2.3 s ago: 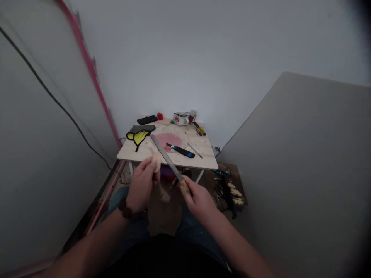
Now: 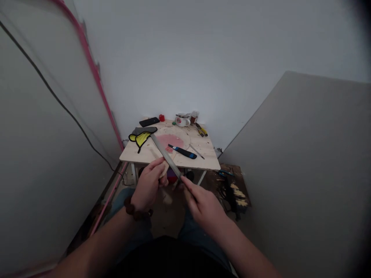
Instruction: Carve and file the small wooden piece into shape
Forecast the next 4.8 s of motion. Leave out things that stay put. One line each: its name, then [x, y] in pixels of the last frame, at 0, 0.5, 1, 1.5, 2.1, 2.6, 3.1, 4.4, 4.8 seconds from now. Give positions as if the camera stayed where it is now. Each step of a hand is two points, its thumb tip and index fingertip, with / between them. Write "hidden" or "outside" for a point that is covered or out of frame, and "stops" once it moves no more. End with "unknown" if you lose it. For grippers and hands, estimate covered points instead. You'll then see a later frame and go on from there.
metal file with wooden handle: [171, 163] [171, 168] [169, 159] [173, 155] [171, 162] [167, 166] [163, 170] [162, 164] [159, 167]
small carved wooden piece: [161, 164] [160, 163] [162, 162] [165, 161] [159, 158] [158, 164] [153, 167] stops
right hand: [188, 196]/[178, 178] [184, 192]/[177, 177] [183, 187]/[175, 173] [187, 183]/[179, 169] [183, 186]/[177, 171] [177, 184]/[172, 173] [172, 185]/[169, 175] [172, 179]/[168, 171] [169, 182]/[165, 173]

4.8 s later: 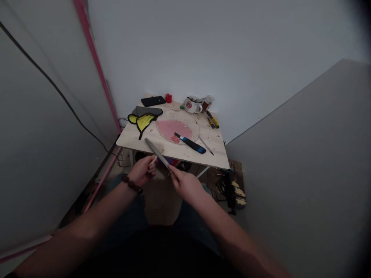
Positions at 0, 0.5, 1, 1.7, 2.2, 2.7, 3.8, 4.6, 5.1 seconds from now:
metal file with wooden handle: [162, 158] [169, 168] [173, 170] [171, 170] [172, 170] [172, 173] [162, 165] [162, 160] [160, 158]
right hand: [173, 177]/[168, 166] [182, 190]/[176, 179] [184, 191]/[179, 178] [183, 193]/[178, 180] [181, 191]/[177, 179] [180, 194]/[177, 178] [165, 179]/[163, 184] [163, 177]/[163, 184] [161, 173]/[162, 181]

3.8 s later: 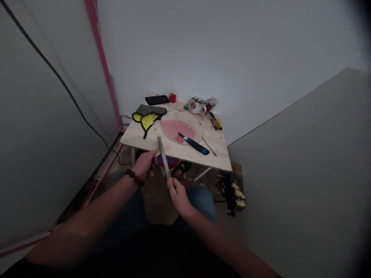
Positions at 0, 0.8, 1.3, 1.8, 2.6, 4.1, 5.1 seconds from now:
metal file with wooden handle: [166, 164] [166, 160] [163, 158] [163, 158] [160, 153] [177, 184] [213, 186]
small carved wooden piece: [159, 153] [159, 152] [157, 151] [157, 151] [163, 150] [161, 148] [181, 167]
left hand: [159, 150]/[155, 160] [158, 149]/[154, 160] [119, 162]/[120, 165] [117, 170]/[116, 160] [155, 155]/[159, 152] [156, 154]/[158, 152] [176, 171]/[175, 173]
right hand: [168, 179]/[166, 184] [166, 177]/[166, 184] [164, 173]/[165, 181] [164, 173]/[165, 180] [160, 166]/[160, 173] [179, 204]/[181, 213] [200, 205]/[205, 215]

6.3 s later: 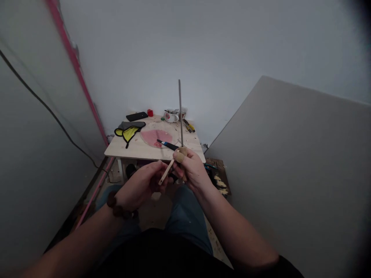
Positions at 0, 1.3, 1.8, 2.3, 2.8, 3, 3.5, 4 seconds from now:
metal file with wooden handle: [181, 130] [168, 169] [164, 164] [158, 166] [145, 169] [146, 166] [150, 162] [143, 160]
small carved wooden piece: [166, 171] [145, 143] [146, 142] [140, 147] [125, 143] [126, 141] [141, 154] [132, 151]
left hand: [165, 161]/[173, 172] [155, 150]/[153, 142] [149, 146]/[150, 142] [130, 132]/[145, 134] [116, 131]/[134, 132] [116, 129]/[133, 128] [128, 135]/[151, 138] [118, 136]/[144, 138]
right hand: [172, 153]/[176, 158] [170, 194]/[168, 189] [166, 190]/[165, 185] [164, 189]/[160, 181] [153, 193]/[149, 182] [157, 197]/[152, 179] [162, 188]/[155, 172] [159, 191]/[152, 175]

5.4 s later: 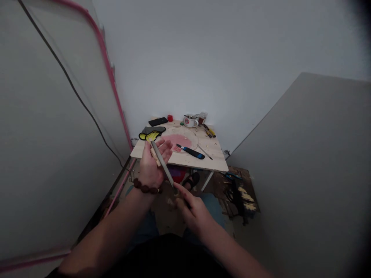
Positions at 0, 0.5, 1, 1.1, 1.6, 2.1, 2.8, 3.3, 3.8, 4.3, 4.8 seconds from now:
metal file with wooden handle: [168, 174] [165, 175] [176, 176] [178, 175] [177, 174] [175, 169] [175, 174] [176, 162] [190, 172] [192, 177] [188, 167]
small carved wooden piece: [154, 155] [152, 154] [151, 160] [153, 155] [157, 157] [163, 162] [163, 162] [172, 163] [183, 164] stops
left hand: [147, 140]/[161, 139] [140, 141]/[162, 146] [152, 150]/[150, 154] [154, 150]/[151, 151] [157, 153]/[153, 154] [162, 161]/[162, 162] [162, 162]/[164, 161] [171, 165]/[173, 165] [182, 165]/[184, 165] stops
right hand: [178, 200]/[172, 185] [175, 203]/[169, 184] [178, 193]/[178, 185] [180, 192]/[180, 184] [181, 192]/[180, 184] [182, 190]/[179, 177] [182, 191]/[179, 180] [181, 179]/[179, 170] [195, 191]/[193, 179] [198, 197]/[196, 186] [193, 185]/[192, 176]

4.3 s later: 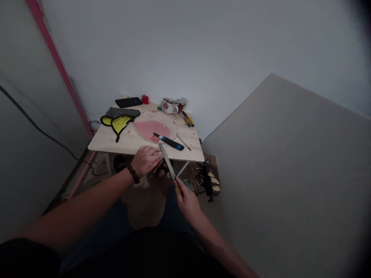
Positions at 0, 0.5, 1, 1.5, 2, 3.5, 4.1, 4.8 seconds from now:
metal file with wooden handle: [171, 169] [167, 159] [165, 154] [166, 153] [179, 175] [173, 168] [174, 169] [170, 167]
right hand: [177, 190]/[175, 178] [173, 178]/[171, 167] [171, 171]/[169, 161] [172, 170]/[170, 161] [187, 195]/[184, 183] [180, 184]/[177, 177] [182, 187]/[179, 181] [176, 183]/[173, 179]

